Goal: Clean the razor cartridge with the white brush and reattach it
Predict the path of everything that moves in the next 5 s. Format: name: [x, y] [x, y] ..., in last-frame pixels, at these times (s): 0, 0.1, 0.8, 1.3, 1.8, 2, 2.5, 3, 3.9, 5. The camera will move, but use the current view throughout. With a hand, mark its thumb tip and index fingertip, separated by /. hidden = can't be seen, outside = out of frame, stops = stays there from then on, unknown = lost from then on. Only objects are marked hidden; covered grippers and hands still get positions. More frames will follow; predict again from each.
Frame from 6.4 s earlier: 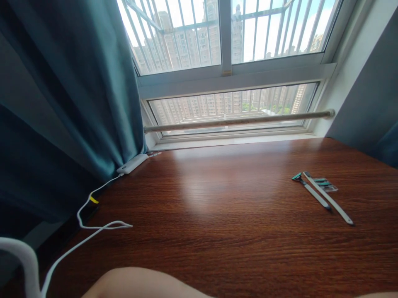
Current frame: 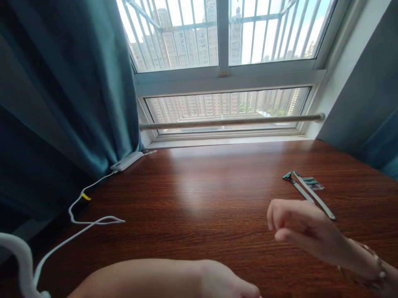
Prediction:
white toothbrush: [315, 196] [302, 183] [310, 181] [315, 174] [246, 177] [237, 178] [238, 175] [228, 187] [231, 185] [222, 177]
razor handle: [303, 191] [303, 191] [302, 188] [294, 189] [222, 201] [217, 197] [216, 195] [215, 194] [216, 195] [207, 195]
black and teal razor cartridge: [287, 175] [287, 175] [289, 174] [282, 173] [216, 184] [211, 182] [211, 181] [209, 178] [214, 178] [216, 178]
clear case of spare blades: [312, 183] [311, 182] [309, 181] [308, 180] [245, 186] [235, 185] [237, 181] stops
left hand: outside [268, 289]/[259, 279] [309, 199]/[308, 198] [306, 197]/[302, 196] [225, 211]/[228, 209] [219, 205]/[223, 204] [218, 205]/[223, 203] [216, 205]/[222, 203] [220, 208]/[224, 207] [218, 197]/[222, 206]
right hand: [278, 235]/[285, 238] [296, 180]/[303, 195] [312, 188]/[315, 191] [304, 181]/[315, 180] [243, 186]/[251, 181] [235, 185]/[242, 181] [237, 182]/[246, 175] [234, 193]/[234, 192] [233, 190]/[232, 185] [212, 223]/[213, 225]

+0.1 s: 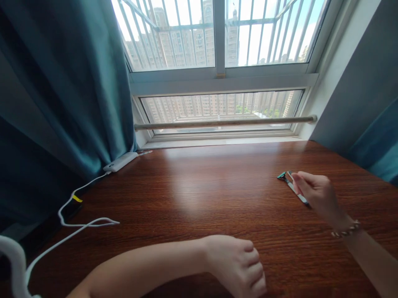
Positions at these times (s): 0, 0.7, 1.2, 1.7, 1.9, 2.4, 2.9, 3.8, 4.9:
white toothbrush: [295, 182] [303, 181] [307, 173] [242, 177] [232, 179] [233, 176] [224, 188] [226, 185] [217, 178]
razor handle: [297, 192] [295, 188] [288, 188] [217, 202] [212, 198] [211, 196] [211, 195] [211, 196] [201, 196]
black and teal razor cartridge: [281, 175] [283, 174] [276, 173] [212, 185] [206, 183] [207, 182] [205, 179] [209, 179] [211, 179]
clear case of spare blades: [302, 181] [301, 180] [301, 180] [240, 186] [230, 186] [232, 182] stops
left hand: [262, 288]/[253, 278] [302, 198]/[301, 197] [299, 196]/[295, 196] [221, 211]/[224, 210] [215, 206]/[219, 205] [214, 205]/[219, 204] [212, 205]/[218, 203] [216, 209]/[220, 207] [213, 198]/[218, 206]
right hand: [289, 180]/[296, 194] [305, 187]/[308, 190] [298, 180]/[308, 179] [239, 186]/[246, 182] [231, 186]/[238, 182] [233, 182]/[241, 176] [229, 193]/[229, 192] [229, 191]/[228, 186] [207, 224]/[208, 225]

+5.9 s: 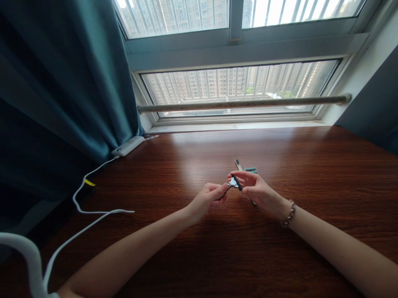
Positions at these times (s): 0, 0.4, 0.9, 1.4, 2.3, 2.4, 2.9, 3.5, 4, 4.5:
razor handle: [224, 192] [223, 192] [220, 191] [212, 184] [211, 185] [211, 185] [211, 184] [212, 186] [215, 176] [215, 176]
black and teal razor cartridge: [238, 181] [238, 181] [236, 177] [238, 179] [233, 182] [233, 183] [235, 186] [235, 185] [235, 185] [232, 195]
left hand: [228, 184]/[220, 203] [228, 183]/[219, 203] [224, 181]/[216, 201] [218, 172]/[219, 180] [216, 178]/[214, 178] [216, 178]/[214, 179] [216, 178]/[212, 179] [215, 178]/[210, 178] [226, 183]/[234, 181] [228, 196]/[239, 190]
right hand: [240, 192]/[233, 174] [238, 193]/[232, 175] [237, 190]/[231, 172] [240, 190]/[231, 170] [235, 182]/[228, 178] [234, 183]/[228, 178] [231, 189]/[227, 181] [232, 189]/[229, 176] [233, 190]/[233, 169] [231, 199]/[229, 171]

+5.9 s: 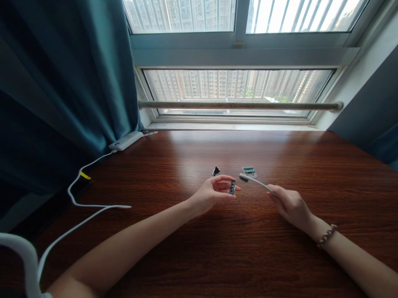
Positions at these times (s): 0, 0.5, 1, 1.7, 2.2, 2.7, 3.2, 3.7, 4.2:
white toothbrush: [261, 185] [256, 199] [254, 196] [255, 191] [254, 197] [254, 194] [253, 196] [255, 190] [255, 191]
right hand: [273, 196]/[266, 190] [273, 205]/[264, 194] [272, 203]/[264, 194] [272, 202]/[264, 195] [272, 204]/[264, 196] [271, 203]/[264, 194] [271, 204]/[264, 195] [272, 199]/[265, 191] [272, 201]/[264, 190]

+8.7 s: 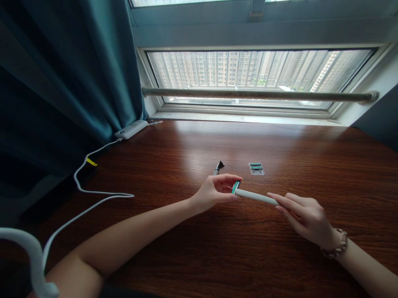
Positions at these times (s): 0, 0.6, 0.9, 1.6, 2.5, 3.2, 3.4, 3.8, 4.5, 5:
white toothbrush: [259, 197] [259, 198] [260, 197] [258, 198] [262, 187] [257, 191] [257, 197] [257, 198] [261, 187] [268, 184]
left hand: [239, 201]/[242, 181] [239, 204]/[238, 182] [239, 205]/[240, 184] [237, 200]/[239, 183] [239, 202]/[240, 185] [240, 201]/[235, 185] [241, 202]/[237, 186] [242, 207]/[238, 187] [241, 207]/[239, 185] [238, 190]/[238, 175]
right hand: [281, 209]/[270, 194] [281, 208]/[269, 195] [280, 208]/[270, 194] [280, 209]/[269, 195] [281, 205]/[272, 191] [281, 206]/[269, 192] [280, 208]/[268, 195] [279, 208]/[267, 196] [281, 202]/[271, 190] [284, 200]/[278, 188]

